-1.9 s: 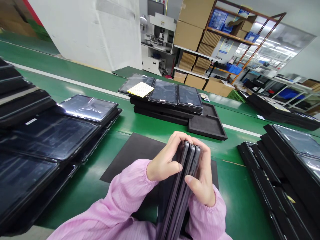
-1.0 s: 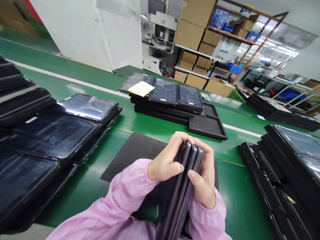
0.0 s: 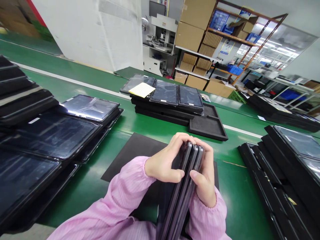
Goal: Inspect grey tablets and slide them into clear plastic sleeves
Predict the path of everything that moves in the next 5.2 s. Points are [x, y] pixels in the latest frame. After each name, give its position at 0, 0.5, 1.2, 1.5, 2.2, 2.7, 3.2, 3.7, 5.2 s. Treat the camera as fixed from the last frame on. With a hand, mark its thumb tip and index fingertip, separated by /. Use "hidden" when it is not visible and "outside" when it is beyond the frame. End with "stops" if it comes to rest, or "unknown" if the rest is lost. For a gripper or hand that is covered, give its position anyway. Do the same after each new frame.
grey tablet: [188, 191] [181, 193] [155, 173] [163, 156] [163, 155] [165, 155] [161, 154] [158, 154] [214, 168]
grey tablet: [182, 190] [175, 192] [137, 175] hidden hidden hidden hidden hidden [161, 154]
grey tablet: [174, 189] [168, 191] [131, 175] hidden hidden hidden hidden hidden hidden
clear plastic sleeve: hidden hidden [156, 173] [163, 156] [158, 154] [114, 184] [162, 156] [158, 154] [214, 168]
left hand: [185, 176]/[192, 146] [183, 178]/[187, 145] [144, 142]/[162, 132] [148, 174]/[154, 157] [148, 174]/[153, 159] [147, 175]/[152, 159] [148, 169]/[150, 156] [148, 164]/[149, 156] [163, 163]/[160, 157]
right hand: [191, 168]/[194, 143] [192, 163]/[196, 137] [168, 159]/[166, 159] [168, 150]/[172, 152] [156, 163]/[155, 170] [102, 215]/[105, 229] [181, 155]/[184, 160] [169, 166]/[173, 165] [210, 184]/[204, 180]

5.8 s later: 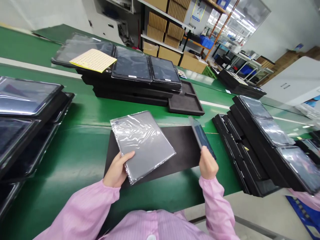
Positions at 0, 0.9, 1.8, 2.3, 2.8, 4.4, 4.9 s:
grey tablet: [202, 139] [197, 143] stops
grey tablet: [143, 145] [139, 145] [145, 141] [142, 144] [142, 142] [170, 142] [169, 144]
clear plastic sleeve: [202, 139] [197, 143] stops
clear plastic sleeve: [143, 145] [141, 145] [92, 186] [89, 186] [90, 159] [170, 142] [169, 144]
left hand: [138, 151]/[134, 148] [133, 163]/[137, 150] [132, 168]/[138, 158] [133, 165]/[133, 157] [133, 161]/[131, 155] unknown
right hand: [201, 151]/[197, 150] [162, 142]/[164, 144] [100, 227]/[115, 229] outside/[108, 234] [112, 192]/[114, 197] [167, 164]/[165, 148] [161, 166]/[162, 149]

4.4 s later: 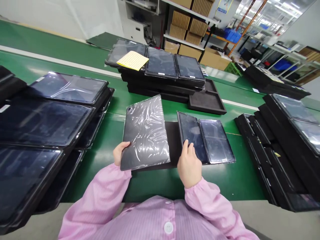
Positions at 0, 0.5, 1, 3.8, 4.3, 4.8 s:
grey tablet: hidden [149, 132] [151, 133] hidden [151, 137] [145, 148]
clear plastic sleeve: hidden [149, 132] [151, 133] [115, 144] [151, 137] [145, 148]
right hand: [187, 155]/[185, 141] [180, 157]/[181, 142] [176, 136]/[175, 138] [155, 145]/[151, 153] [160, 139]/[161, 134] [168, 152]/[159, 143]

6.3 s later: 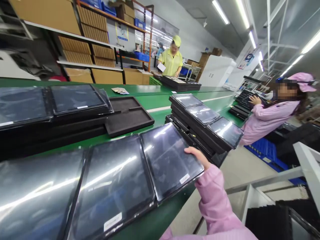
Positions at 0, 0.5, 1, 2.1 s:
grey tablet: [171, 159] [206, 140] [237, 124] hidden
grey tablet: [114, 187] [174, 137] [208, 108] hidden
grey tablet: [35, 200] [149, 124] [194, 95] hidden
black foam tray: [118, 207] [175, 149] [205, 118] hidden
clear plastic sleeve: [171, 159] [206, 140] [237, 124] hidden
clear plastic sleeve: [114, 187] [174, 137] [208, 108] hidden
clear plastic sleeve: [35, 200] [149, 124] [194, 95] hidden

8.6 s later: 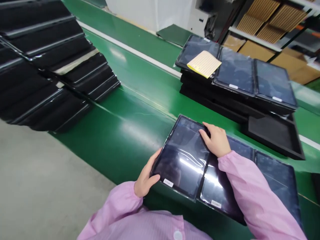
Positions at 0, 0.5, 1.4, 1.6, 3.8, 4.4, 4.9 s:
left hand: [159, 173]/[161, 150] [158, 175]/[159, 178] [143, 166]/[147, 172] [150, 167]/[156, 158] [159, 167]/[162, 147] [161, 162]/[162, 144] [163, 155]/[162, 140]
right hand: [199, 130]/[199, 125] [202, 132]/[201, 127] [207, 178]/[200, 170] [211, 175]/[201, 168] [192, 181]/[184, 176] [195, 185]/[191, 172] [204, 200]/[198, 181]

